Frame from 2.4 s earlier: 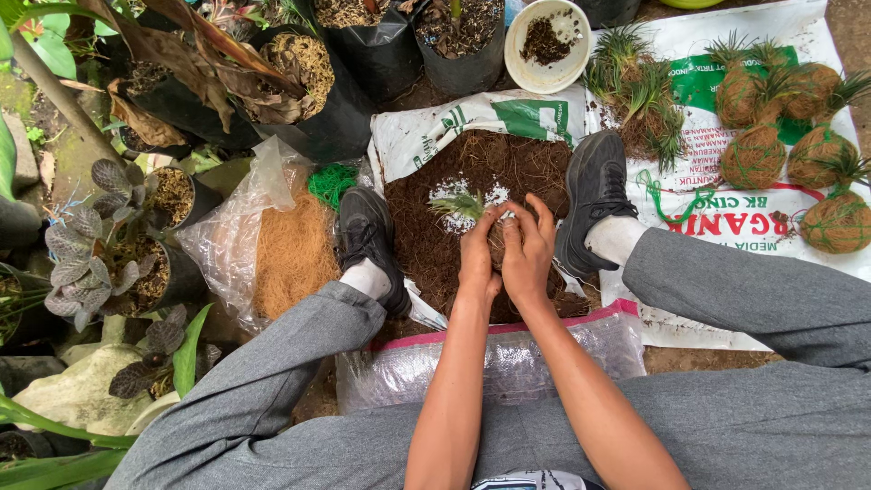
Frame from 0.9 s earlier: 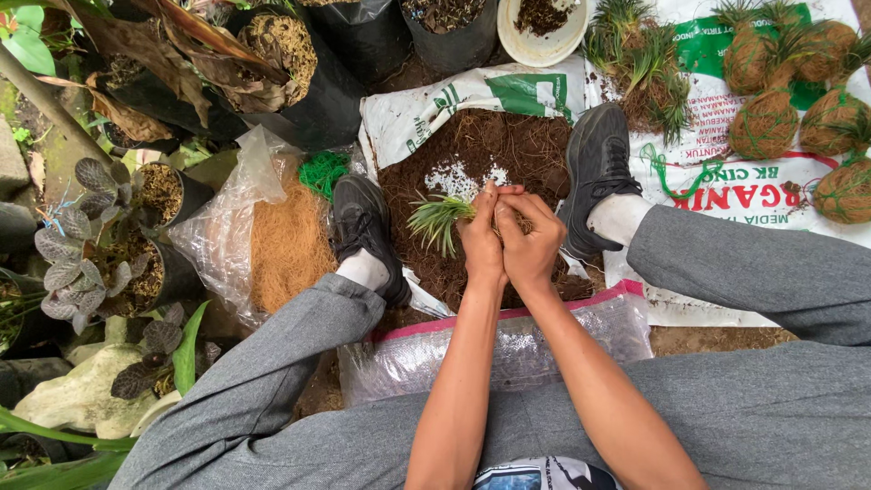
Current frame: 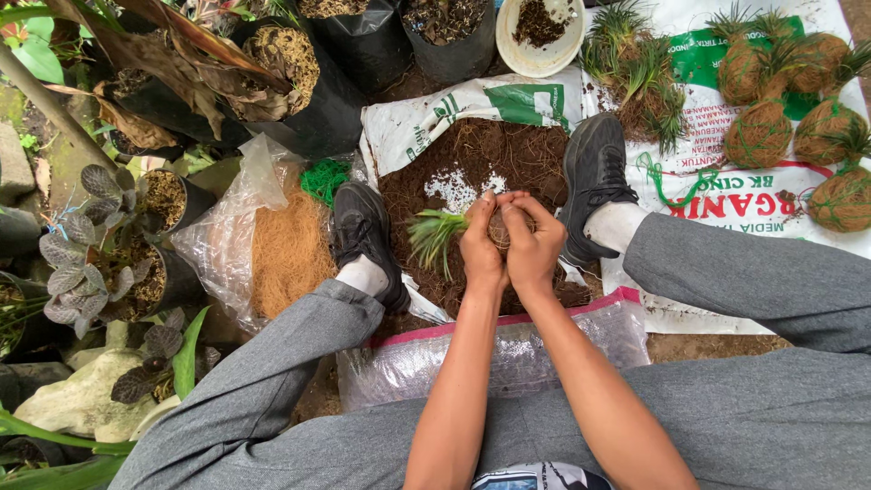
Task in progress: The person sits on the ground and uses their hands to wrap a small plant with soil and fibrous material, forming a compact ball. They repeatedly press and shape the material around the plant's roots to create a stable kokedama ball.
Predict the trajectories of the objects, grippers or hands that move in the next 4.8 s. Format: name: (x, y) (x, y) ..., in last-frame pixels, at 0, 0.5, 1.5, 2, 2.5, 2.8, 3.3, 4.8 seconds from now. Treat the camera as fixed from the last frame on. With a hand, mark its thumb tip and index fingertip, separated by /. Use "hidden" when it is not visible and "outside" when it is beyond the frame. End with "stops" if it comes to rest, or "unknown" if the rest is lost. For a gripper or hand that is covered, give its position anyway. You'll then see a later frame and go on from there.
left hand: (484, 197)/(511, 194) (483, 203)/(496, 194) (483, 211)/(487, 206) (462, 200)/(473, 179) (484, 203)/(499, 196) (478, 203)/(494, 196) (454, 194)/(487, 177) (484, 190)/(505, 189)
right hand: (511, 209)/(506, 206) (492, 208)/(509, 185) (504, 198)/(494, 179) (484, 214)/(490, 191) (502, 212)/(496, 206) (494, 212)/(489, 209) (496, 205)/(486, 202) (525, 200)/(506, 192)

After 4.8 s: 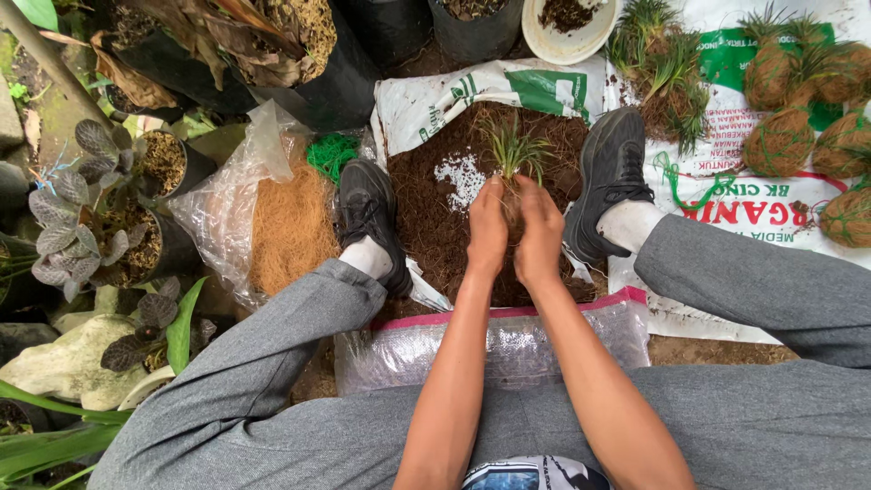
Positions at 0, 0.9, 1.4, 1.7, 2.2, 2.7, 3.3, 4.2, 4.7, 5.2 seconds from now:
left hand: (494, 179)/(514, 180) (489, 181)/(493, 164) (469, 177)/(492, 170) (499, 185)/(505, 165) (513, 179)/(512, 184) (463, 179)/(463, 167) (506, 180)/(519, 172) (481, 172)/(509, 183) (476, 173)/(505, 178) (471, 173)/(506, 176)
right hand: (536, 192)/(516, 183) (526, 191)/(510, 183) (547, 189)/(508, 171) (517, 192)/(508, 173) (514, 202)/(506, 180) (488, 204)/(493, 181) (527, 186)/(516, 175) (519, 187)/(516, 176) (540, 181)/(512, 180) (539, 180)/(507, 176)

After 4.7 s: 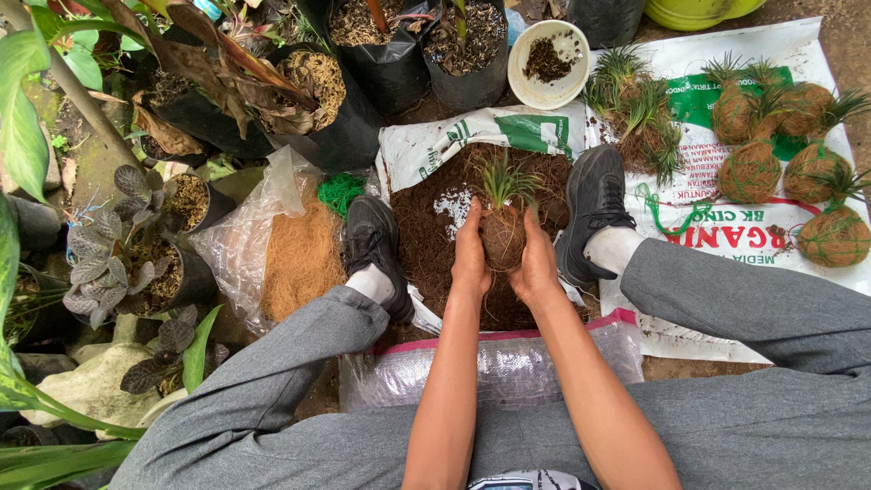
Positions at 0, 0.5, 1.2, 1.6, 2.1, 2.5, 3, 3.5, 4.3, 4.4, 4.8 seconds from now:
left hand: (472, 205)/(499, 209) (467, 206)/(501, 208) (465, 213)/(495, 211) (472, 209)/(493, 204) (488, 203)/(499, 211) (505, 216)/(499, 202) (505, 221)/(491, 202) (499, 220)/(495, 196) (503, 214)/(512, 201) (502, 215)/(517, 203) (491, 217)/(515, 209)
right hand: (531, 211)/(506, 211) (530, 210)/(501, 208) (508, 219)/(493, 211) (514, 215)/(499, 211) (515, 216)/(504, 211) (522, 213)/(507, 208) (529, 211)/(503, 209) (533, 210)/(505, 208) (519, 219)/(508, 206) (522, 218)/(515, 210) (522, 211)/(505, 215)

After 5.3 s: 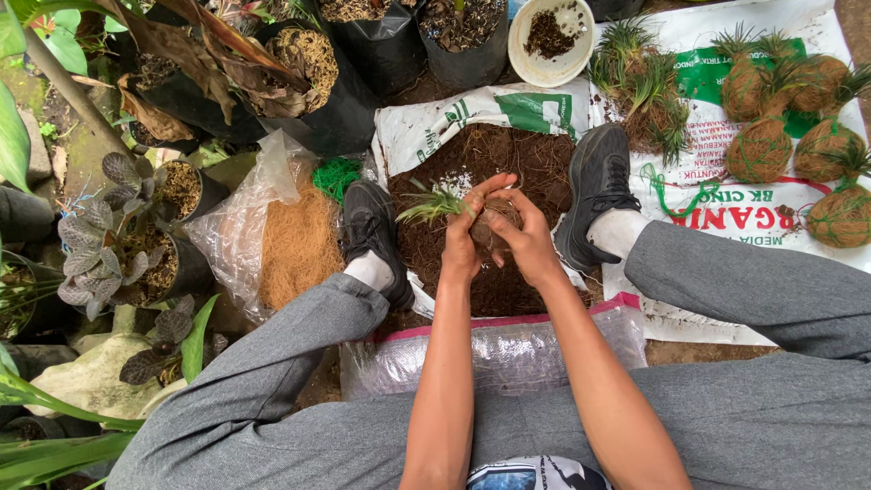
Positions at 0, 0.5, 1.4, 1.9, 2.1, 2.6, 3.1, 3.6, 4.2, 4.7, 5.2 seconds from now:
soil ball with grassy plant: (493, 222) (494, 224) (519, 211) (516, 210) (518, 213) (513, 221) (509, 222) (509, 224) (512, 225) (510, 225) (518, 226)
left hand: (477, 196)/(503, 177) (472, 187)/(500, 188) (515, 192)/(499, 168) (502, 191)/(500, 180) (494, 191)/(501, 179) (498, 196)/(509, 189) (499, 197)/(510, 184) (503, 198)/(519, 186) (497, 200)/(508, 182) (498, 199)/(513, 187) (505, 201)/(523, 187)
right hand: (492, 213)/(490, 203) (489, 219)/(492, 202) (543, 185)/(520, 180) (533, 189)/(518, 184) (540, 188)/(522, 184) (527, 195)/(515, 191) (522, 198)/(510, 189) (519, 199)/(511, 187) (524, 202)/(512, 192) (519, 201)/(515, 190) (530, 199)/(521, 192)

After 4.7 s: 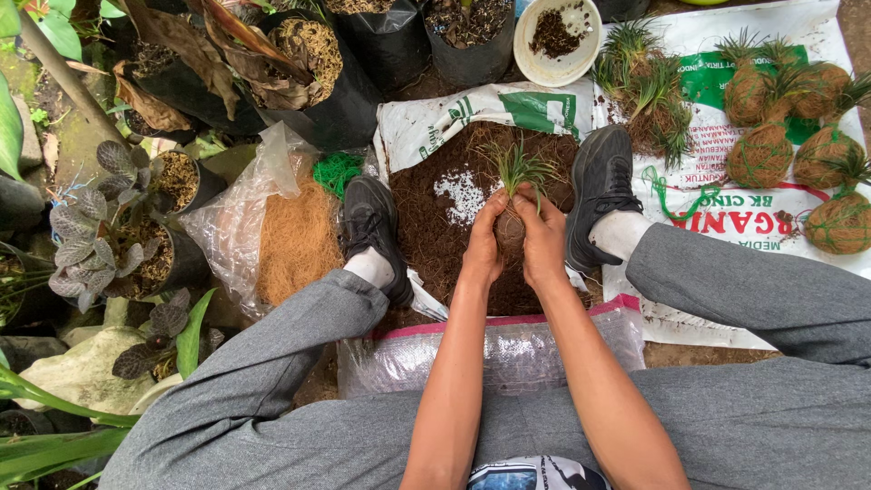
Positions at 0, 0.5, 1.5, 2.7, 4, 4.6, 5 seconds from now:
left hand: (498, 198)/(514, 187) (505, 200)/(524, 187) (512, 219)/(523, 190) (485, 185)/(514, 192) (502, 194)/(507, 187) (501, 199)/(515, 186) (494, 197)/(504, 183)

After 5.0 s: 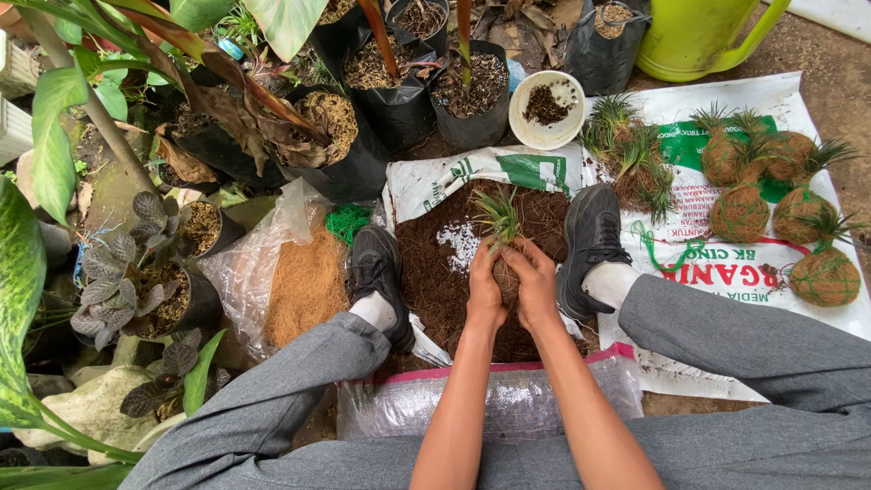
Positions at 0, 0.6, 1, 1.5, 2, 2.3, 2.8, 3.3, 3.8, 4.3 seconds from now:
left hand: (493, 246)/(504, 234) (489, 249)/(506, 239) (504, 247)/(518, 242) (494, 247)/(502, 237) (509, 250)/(503, 235) (515, 255)/(493, 229) (507, 245)/(497, 226) (479, 245)/(486, 233) (501, 247)/(491, 224) (510, 247)/(509, 225)
right hand: (509, 253)/(502, 240) (517, 249)/(508, 246) (540, 244)/(529, 237) (525, 248)/(510, 241) (528, 248)/(514, 245) (533, 243)/(519, 240) (532, 239)/(519, 231) (521, 244)/(502, 231) (526, 247)/(516, 233) (527, 248)/(523, 238)

